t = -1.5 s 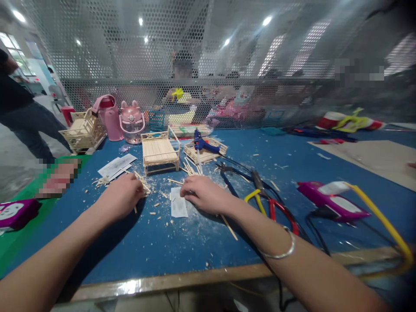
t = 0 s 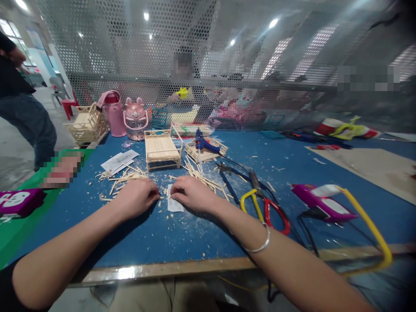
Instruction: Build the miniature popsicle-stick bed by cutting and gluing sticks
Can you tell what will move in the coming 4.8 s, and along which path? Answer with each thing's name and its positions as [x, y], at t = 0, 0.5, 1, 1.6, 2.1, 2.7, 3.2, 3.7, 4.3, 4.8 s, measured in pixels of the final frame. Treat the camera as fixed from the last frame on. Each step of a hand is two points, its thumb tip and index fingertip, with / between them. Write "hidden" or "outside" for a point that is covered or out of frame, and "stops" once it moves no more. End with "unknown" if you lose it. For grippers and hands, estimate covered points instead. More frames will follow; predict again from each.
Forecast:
left hand: [157, 194]/[156, 197] [159, 191]/[164, 193] [160, 192]/[165, 194] [160, 196]/[160, 198] [158, 192]/[160, 196] [156, 193]/[160, 185] [161, 184]/[164, 165] [176, 186]/[174, 188] [173, 202]/[178, 170] [172, 201]/[175, 167]
right hand: [173, 194]/[171, 197] [169, 192]/[165, 191] [171, 187]/[172, 190] [170, 199]/[169, 200] [169, 194]/[167, 194] [164, 201]/[163, 201] [181, 184]/[176, 187] [177, 185]/[175, 184] [174, 194]/[175, 196] [174, 195]/[175, 197]

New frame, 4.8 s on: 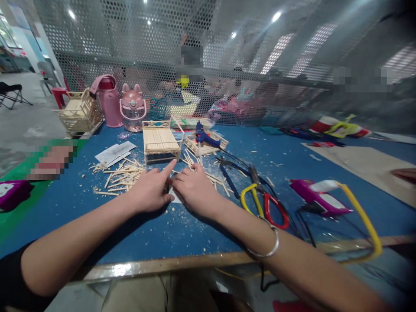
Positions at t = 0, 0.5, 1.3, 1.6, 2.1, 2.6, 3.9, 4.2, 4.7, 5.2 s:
left hand: [172, 196]/[175, 160] [172, 195]/[175, 160] [173, 194]/[176, 162] [174, 189]/[177, 164] [178, 176]/[180, 177] [178, 180]/[179, 175] [174, 192]/[176, 161] [173, 176]/[178, 169] [149, 148]/[152, 156] [152, 154]/[152, 169]
right hand: [174, 189]/[174, 191] [185, 172]/[184, 178] [177, 187]/[178, 191] [178, 174]/[178, 180] [176, 174]/[177, 178] [181, 176]/[180, 181] [176, 186]/[177, 192] [171, 172]/[174, 180] [159, 197]/[154, 197] [156, 201]/[156, 201]

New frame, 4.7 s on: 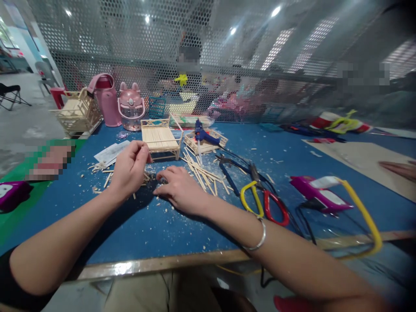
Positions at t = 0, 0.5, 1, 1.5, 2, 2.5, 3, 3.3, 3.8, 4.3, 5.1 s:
left hand: [147, 147]/[151, 155] [151, 153]/[151, 168] [169, 178]/[156, 177] [174, 176]/[161, 178] [173, 190]/[168, 186] [173, 190]/[169, 188] [173, 190]/[169, 188] [172, 191]/[169, 187] [172, 187]/[167, 185] [174, 173]/[160, 175] [179, 172]/[160, 172]
right hand: [158, 195]/[153, 196] [155, 199]/[155, 199] [176, 179]/[173, 181] [176, 182]/[174, 180] [180, 184]/[181, 186] [175, 185]/[178, 188] [174, 185]/[176, 188] [176, 182]/[178, 185] [180, 169]/[179, 174] [176, 180]/[177, 174] [177, 174]/[175, 177]

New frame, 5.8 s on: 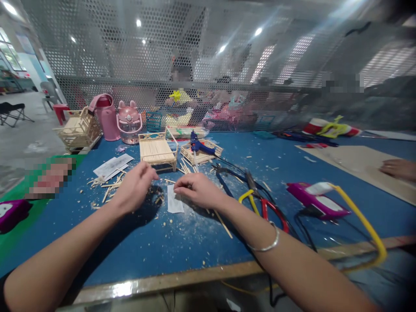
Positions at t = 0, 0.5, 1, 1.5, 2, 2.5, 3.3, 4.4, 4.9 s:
left hand: [154, 172]/[154, 179] [141, 163]/[146, 166] [153, 175]/[149, 186] [168, 193]/[160, 197] [172, 205]/[164, 198] [170, 205]/[165, 198] [170, 205]/[165, 197] [169, 185]/[155, 185] [168, 185]/[152, 187]
right hand: [174, 191]/[173, 196] [159, 198]/[154, 200] [172, 183]/[174, 190] [168, 187]/[174, 198] [173, 195]/[177, 198] [176, 201]/[176, 200] [175, 201]/[177, 201] [170, 189]/[165, 189] [169, 189]/[165, 189]

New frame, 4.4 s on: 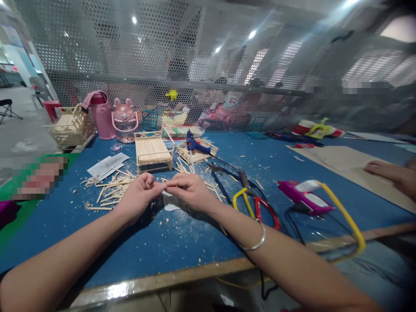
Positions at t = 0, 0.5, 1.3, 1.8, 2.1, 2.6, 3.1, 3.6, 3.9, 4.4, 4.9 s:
scissors with yellow and red handles: [250, 196] [250, 196] [250, 196] [250, 196] [250, 196] [250, 196] [250, 196] [250, 196] [250, 196] [249, 193] [202, 191]
short wooden stick: hidden hidden hidden hidden hidden hidden hidden [160, 184] [163, 182] [163, 180] [159, 175]
left hand: [165, 184]/[151, 184] [165, 183]/[148, 185] [167, 203]/[161, 196] [166, 196]/[158, 191] [152, 174]/[154, 181] [131, 163]/[130, 167] [129, 161]/[129, 161] [161, 188]/[160, 193] [161, 185]/[161, 193] [163, 180]/[163, 186] [161, 172]/[161, 179]
right hand: [166, 188]/[161, 187] [165, 188]/[162, 188] [169, 195]/[171, 199] [168, 186]/[167, 189] [158, 185]/[156, 187] [155, 195]/[153, 193] [161, 185]/[160, 188] [164, 186]/[164, 185] [186, 189]/[175, 181] [247, 202]/[250, 194] [193, 194]/[183, 174]

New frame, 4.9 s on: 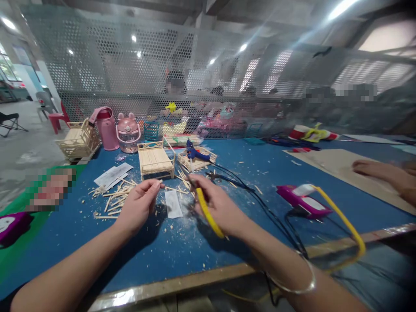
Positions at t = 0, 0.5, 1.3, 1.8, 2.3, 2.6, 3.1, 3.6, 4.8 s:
scissors with yellow and red handles: [203, 198] [176, 201] [179, 207] [186, 200] [182, 204] [207, 200] [243, 214] [239, 208] [239, 208]
short wooden stick: [163, 185] [160, 187] [162, 188] [168, 190] [164, 196] [167, 193] [169, 202] [169, 201] hidden
left hand: [165, 182]/[164, 188] [161, 186]/[166, 190] [161, 189]/[168, 194] [165, 191]/[168, 199] [163, 190]/[167, 198] [166, 194]/[167, 202] [168, 204]/[171, 208] [169, 202]/[171, 210] [171, 208]/[172, 206]
right hand: [194, 201]/[184, 183] [159, 212]/[164, 190] [163, 213]/[164, 201] [169, 210]/[170, 189] [164, 219]/[170, 188] [196, 205]/[200, 192] [249, 218]/[247, 215] [169, 204]/[170, 206] [173, 203]/[173, 207]

